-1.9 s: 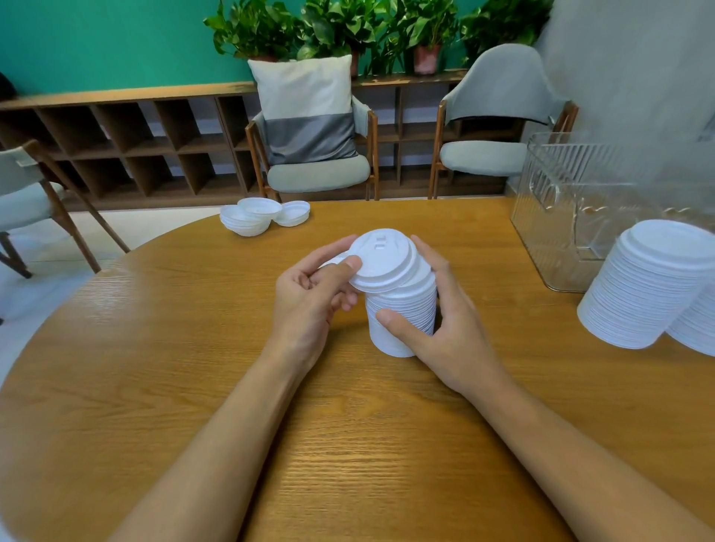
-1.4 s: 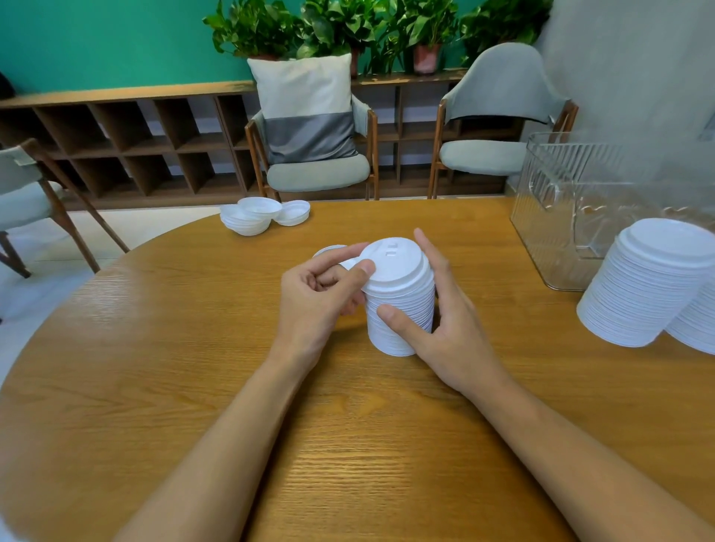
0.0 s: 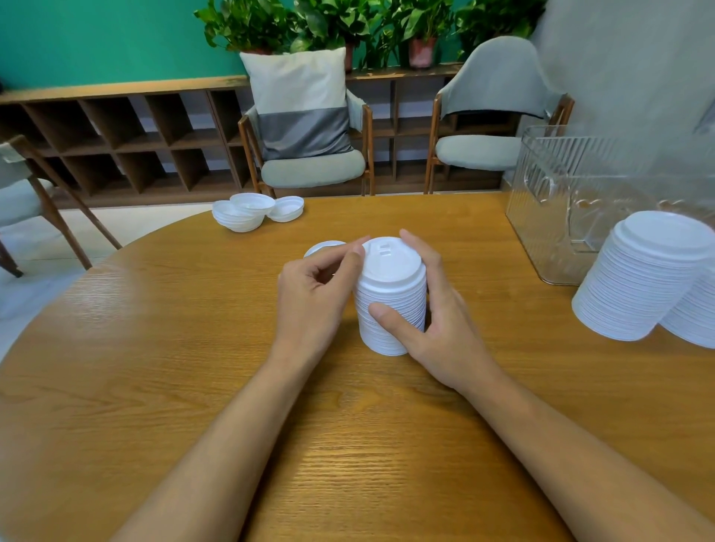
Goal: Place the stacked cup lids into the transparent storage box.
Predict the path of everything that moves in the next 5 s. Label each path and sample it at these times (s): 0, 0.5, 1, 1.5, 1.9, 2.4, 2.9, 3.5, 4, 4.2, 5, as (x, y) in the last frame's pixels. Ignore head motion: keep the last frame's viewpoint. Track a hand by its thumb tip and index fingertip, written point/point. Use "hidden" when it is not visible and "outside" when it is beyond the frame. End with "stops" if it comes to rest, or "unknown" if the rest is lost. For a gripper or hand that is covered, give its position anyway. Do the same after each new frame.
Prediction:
white cup lid: (326, 254) (326, 254) (326, 254) (328, 260) (333, 238) (370, 247) (383, 257) (385, 262) (393, 256) stops
white cup lid: hidden hidden hidden hidden (324, 260) (324, 260) (324, 260) (324, 260) (324, 260) (330, 261) (323, 225)
left hand: (353, 250)/(367, 242) (389, 270)/(377, 256) (375, 262)/(381, 252) (327, 282)/(341, 266) (331, 248)/(328, 229) (339, 242)/(337, 214) (382, 279)/(371, 223) (381, 265)/(373, 243) (353, 254)/(364, 243) (336, 281)/(336, 261) (304, 233)/(316, 228)
right hand: (372, 307)/(402, 235) (373, 310)/(400, 245) (374, 312)/(405, 246) (378, 306)/(407, 238) (377, 302)/(407, 237) (375, 296)/(415, 222) (372, 302)/(404, 228) (371, 309)/(391, 244) (368, 309)/(395, 247) (376, 299)/(404, 240) (381, 296)/(405, 239)

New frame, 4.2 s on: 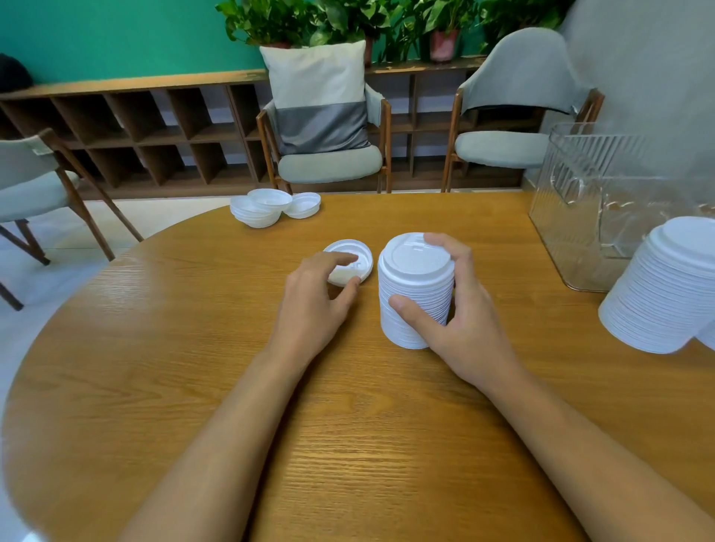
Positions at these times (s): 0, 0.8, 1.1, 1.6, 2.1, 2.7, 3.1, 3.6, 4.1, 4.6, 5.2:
white cup lid: (347, 262) (342, 226) (398, 252) (401, 254) (403, 255) (403, 256) (403, 260) (415, 256) stops
left hand: (352, 281)/(353, 261) (321, 232)/(334, 227) (371, 247)/(371, 220) (407, 270)/(396, 239) (418, 271)/(403, 232) (422, 271)/(403, 237) (401, 262)/(398, 234) (349, 293)/(357, 282) (356, 295)/(363, 285) stops
right hand: (394, 302)/(425, 242) (399, 299)/(425, 241) (393, 297)/(433, 221) (387, 300)/(418, 229) (388, 301)/(417, 230) (390, 302)/(416, 231) (384, 310)/(409, 245) (393, 302)/(424, 236) stops

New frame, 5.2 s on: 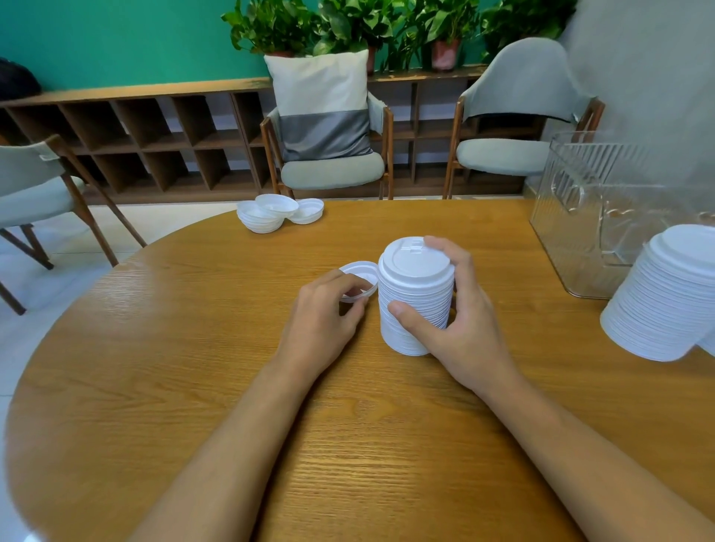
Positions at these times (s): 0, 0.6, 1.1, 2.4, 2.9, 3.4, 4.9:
stack of white cup lids: (416, 298) (417, 300) (417, 300) (408, 309) (408, 309) (407, 302) (399, 291)
white cup lid: (357, 280) (356, 281) (353, 244) (407, 264) stops
left hand: (360, 299)/(366, 291) (359, 298)/(365, 288) (331, 244)/(330, 216) (413, 284)/(394, 233) (416, 287)/(397, 237) (337, 248)/(336, 234) (316, 217)/(292, 201)
right hand: (393, 310)/(426, 245) (395, 313)/(427, 246) (395, 310)/(427, 247) (390, 311)/(427, 230) (391, 310)/(424, 236) (377, 322)/(419, 243) (378, 326)/(412, 240)

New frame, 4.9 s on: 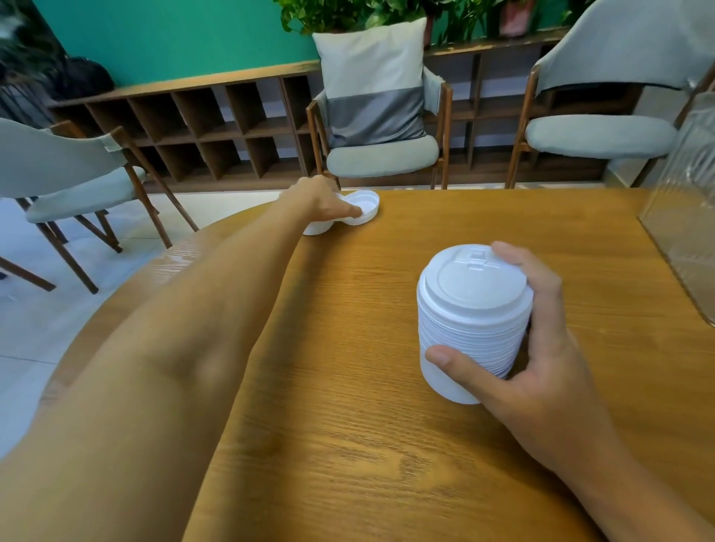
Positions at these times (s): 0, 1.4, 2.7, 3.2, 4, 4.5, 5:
stack of white cup lids: (471, 326) (519, 351) (554, 326) (552, 329) (529, 347) (510, 351) (510, 354)
white cup lid: hidden (485, 246) (567, 272) (567, 272) (567, 272) hidden hidden
white cup lid: (359, 207) hidden (455, 281) (456, 274) (444, 231) (509, 278) (515, 289)
left hand: (361, 209)/(334, 191) (487, 255)/(455, 207) (449, 314)/(462, 288) (448, 290)/(454, 282) (393, 206)/(405, 200) (456, 234)/(480, 251) (546, 314)/(509, 258)
right hand: (439, 374)/(495, 253) (495, 341)/(544, 261) (502, 334)/(584, 245) (501, 335)/(582, 246) (505, 340)/(587, 224) (486, 345)/(543, 234) (484, 353)/(533, 245)

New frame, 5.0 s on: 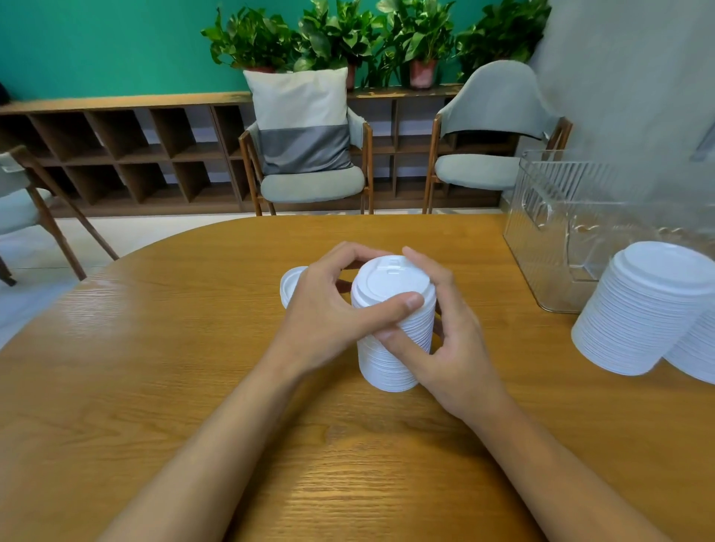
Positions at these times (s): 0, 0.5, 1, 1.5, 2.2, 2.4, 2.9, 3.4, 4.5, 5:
white cup lid: (305, 286) (305, 286) (317, 288) (328, 260) (373, 283) (375, 283) (383, 281) (385, 287) (397, 277) (397, 277)
white cup lid: hidden hidden hidden (314, 298) (314, 298) (314, 298) (314, 298) (314, 298) (325, 287) (331, 260)
left hand: (412, 298)/(394, 263) (348, 291)/(348, 273) (306, 314)/(323, 300) (303, 256)/(310, 242) (351, 272)/(361, 257) (366, 306)/(369, 251) (405, 307)/(377, 256) (411, 307)/(389, 260) (332, 303)/(329, 283) (302, 253)/(309, 240)
right hand: (377, 330)/(406, 253) (368, 348)/(405, 265) (363, 348)/(405, 267) (377, 333)/(405, 267) (370, 329)/(398, 255) (370, 328)/(400, 254) (367, 332)/(401, 249) (370, 337)/(399, 264) (371, 334)/(411, 255) (374, 330)/(410, 255)

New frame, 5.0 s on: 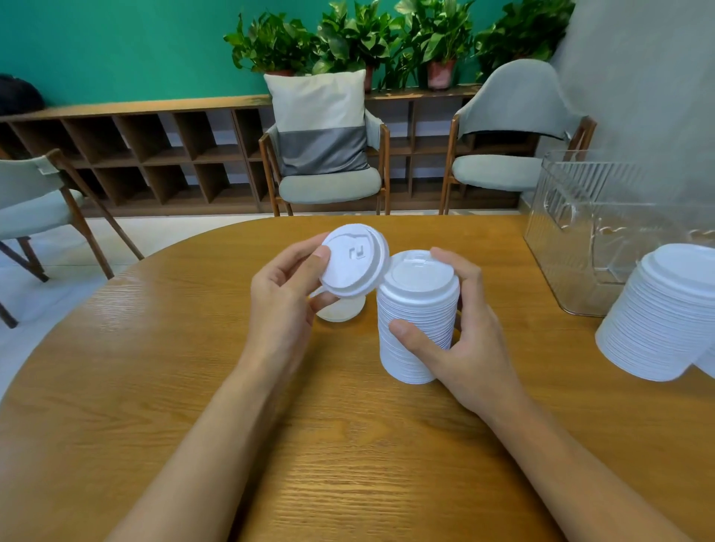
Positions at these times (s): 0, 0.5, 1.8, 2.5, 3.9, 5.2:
stack of white cup lids: (417, 318) (408, 329) (404, 329) (416, 317) (413, 322) (407, 327)
white cup lid: (353, 259) (398, 279) (405, 282) (417, 275) hidden hidden
white cup lid: (338, 303) (338, 303) (338, 303) (343, 293) (413, 269) (409, 280)
left hand: (325, 252)/(332, 240) (371, 269)/(380, 264) (409, 303)/(398, 260) (334, 313)/(352, 288) (399, 280)/(386, 244) (416, 303)/(396, 247)
right hand: (396, 328)/(433, 255) (395, 324)/(425, 250) (386, 340)/(417, 264) (394, 332)/(430, 256) (407, 314)/(436, 244) (415, 285)/(422, 215)

